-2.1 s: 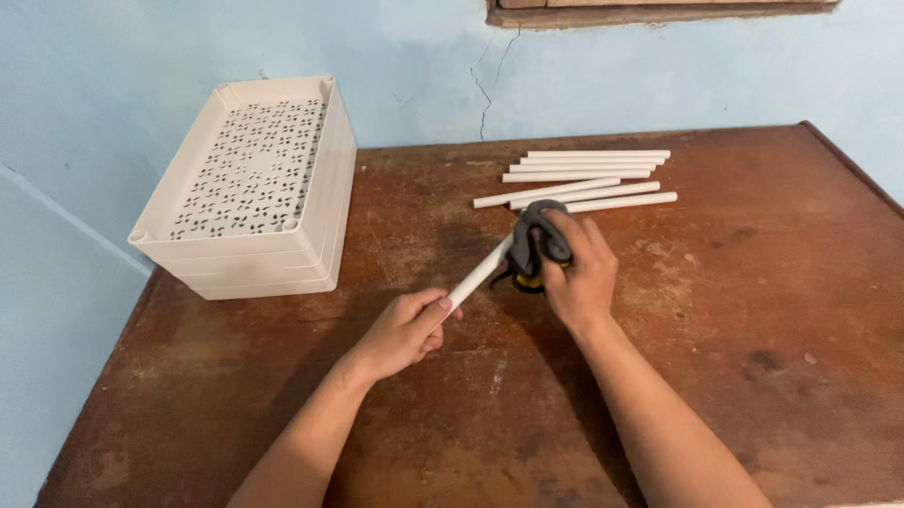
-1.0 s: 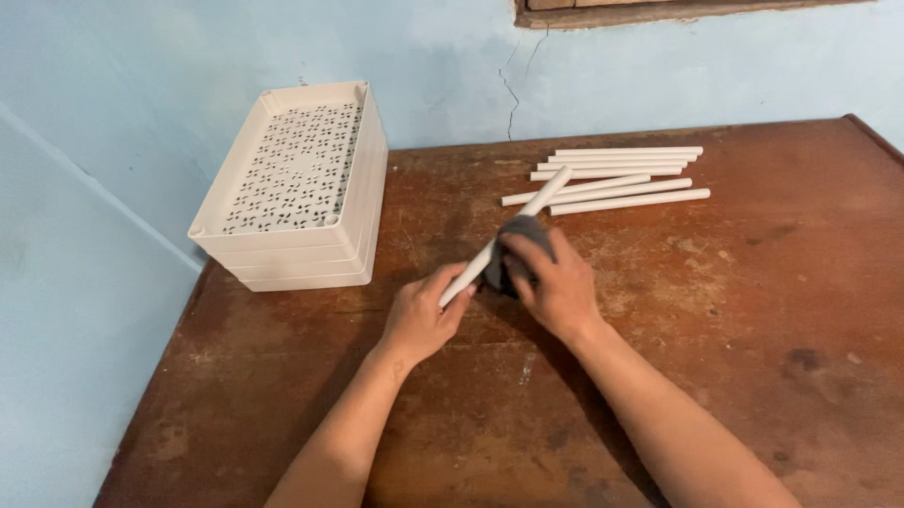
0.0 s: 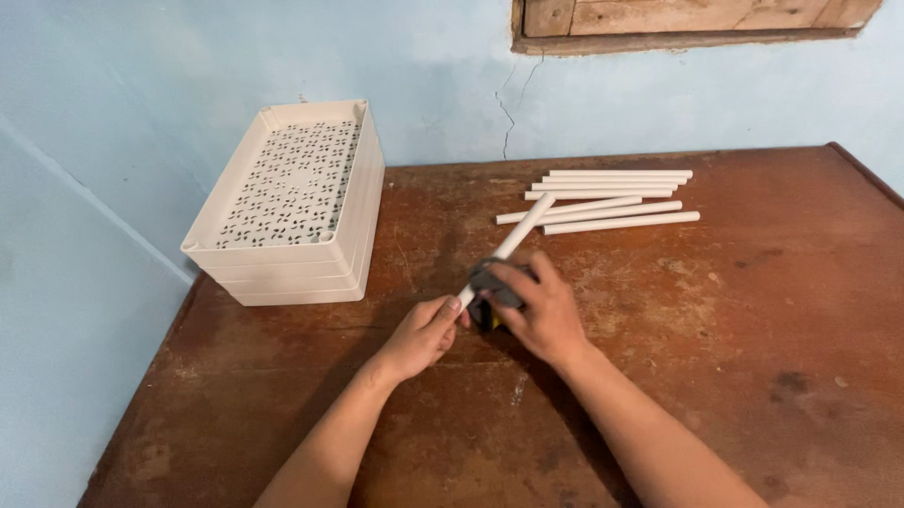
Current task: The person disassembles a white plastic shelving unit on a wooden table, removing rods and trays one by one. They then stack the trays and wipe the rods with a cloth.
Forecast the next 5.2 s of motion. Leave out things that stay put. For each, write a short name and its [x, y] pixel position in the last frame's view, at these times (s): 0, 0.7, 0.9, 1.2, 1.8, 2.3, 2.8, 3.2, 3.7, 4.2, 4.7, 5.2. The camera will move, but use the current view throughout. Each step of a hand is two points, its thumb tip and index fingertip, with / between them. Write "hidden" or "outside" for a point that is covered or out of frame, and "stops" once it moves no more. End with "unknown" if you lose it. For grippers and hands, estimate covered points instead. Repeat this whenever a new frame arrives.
white plastic rod: [500, 254] [508, 266] [515, 276] [512, 279] [505, 286] [505, 281] [503, 277] [497, 275] [494, 295] [508, 289] [516, 279] [510, 286]
gray and yellow cloth: [494, 292] [489, 309] [539, 284] [540, 280] [540, 280] [569, 265] [531, 282] [486, 315] [520, 295] [566, 266] [559, 277] [509, 316]
left hand: [453, 302]/[461, 329] [460, 312]/[452, 295] [469, 315]/[462, 297] [475, 321]/[470, 307] [461, 314]/[474, 347] [463, 320]/[453, 318] [464, 319]/[457, 302] [464, 315]/[457, 301] [461, 316]/[482, 336] [458, 315]/[466, 346] [471, 318]/[458, 297] [468, 320]/[460, 301]
right hand: [487, 297]/[490, 269] [488, 311]/[490, 280] [538, 281]/[544, 254] [538, 276]/[546, 249] [535, 279]/[542, 251] [568, 249]/[579, 227] [528, 276]/[536, 250] [489, 312]/[489, 282] [516, 289]/[522, 262] [563, 258]/[574, 237] [557, 269]/[570, 245] [507, 317]/[507, 287]

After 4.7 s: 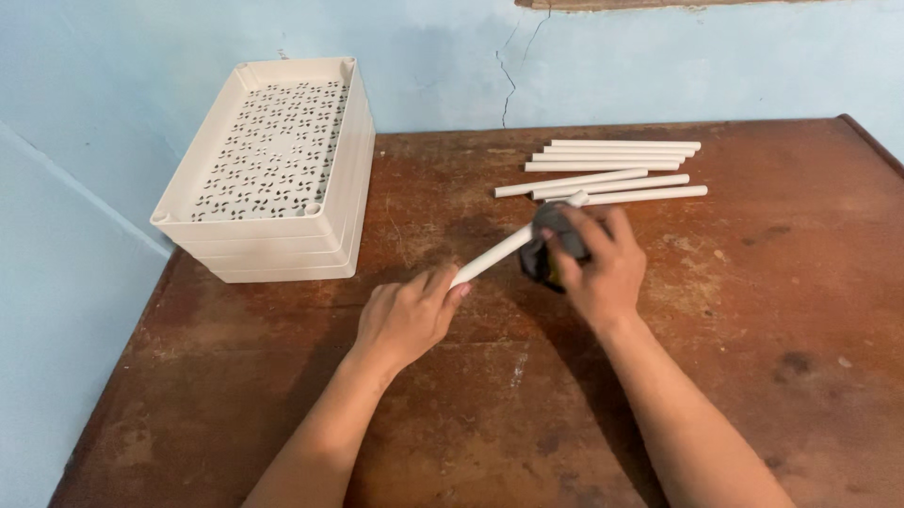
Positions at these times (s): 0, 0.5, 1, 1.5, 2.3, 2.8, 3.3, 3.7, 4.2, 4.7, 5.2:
white plastic rod: [510, 246] [503, 253] [497, 244] [495, 248] [503, 236] [509, 250] [506, 255] [505, 253] [519, 250] [521, 233] [507, 265]
gray and yellow cloth: [554, 244] [501, 284] [495, 281] [519, 259] [501, 271] [550, 247] [532, 267] [538, 261] [568, 247] [547, 243] [490, 288]
left hand: [463, 287]/[449, 265] [459, 289]/[451, 269] [461, 287]/[457, 282] [466, 292]/[468, 301] [463, 291]/[458, 269] [466, 300]/[463, 279] [468, 301]/[464, 280] [465, 302]/[463, 273] [457, 293]/[473, 270] [471, 290]/[478, 266] [458, 304]/[460, 272]
right hand: [552, 235]/[566, 210] [500, 285]/[500, 254] [491, 283]/[494, 252] [509, 251]/[520, 225] [496, 274]/[501, 244] [545, 237]/[560, 212] [524, 258]/[534, 230] [529, 249]/[544, 223] [562, 228]/[578, 202] [541, 248]/[547, 216] [482, 296]/[474, 262]

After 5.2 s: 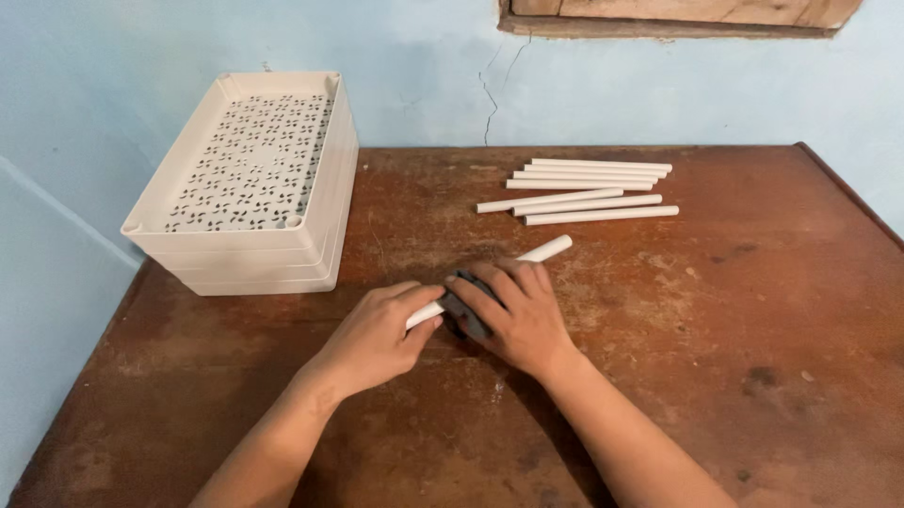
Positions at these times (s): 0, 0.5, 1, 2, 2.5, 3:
white plastic rod: [487, 282] [488, 296] [484, 305] [391, 189] [468, 244] [486, 263]
gray and yellow cloth: [470, 306] [513, 293] [513, 296] [488, 333] [481, 299] [486, 295]
left hand: [439, 322]/[441, 290] [436, 328]/[453, 319] [434, 324]/[451, 348] [391, 276]/[406, 260] [441, 312]/[443, 277] [451, 322]/[453, 297]
right hand: [462, 314]/[455, 280] [499, 292]/[505, 264] [498, 283]/[504, 267] [468, 324]/[487, 287] [494, 302]/[495, 272] [494, 307]/[489, 283]

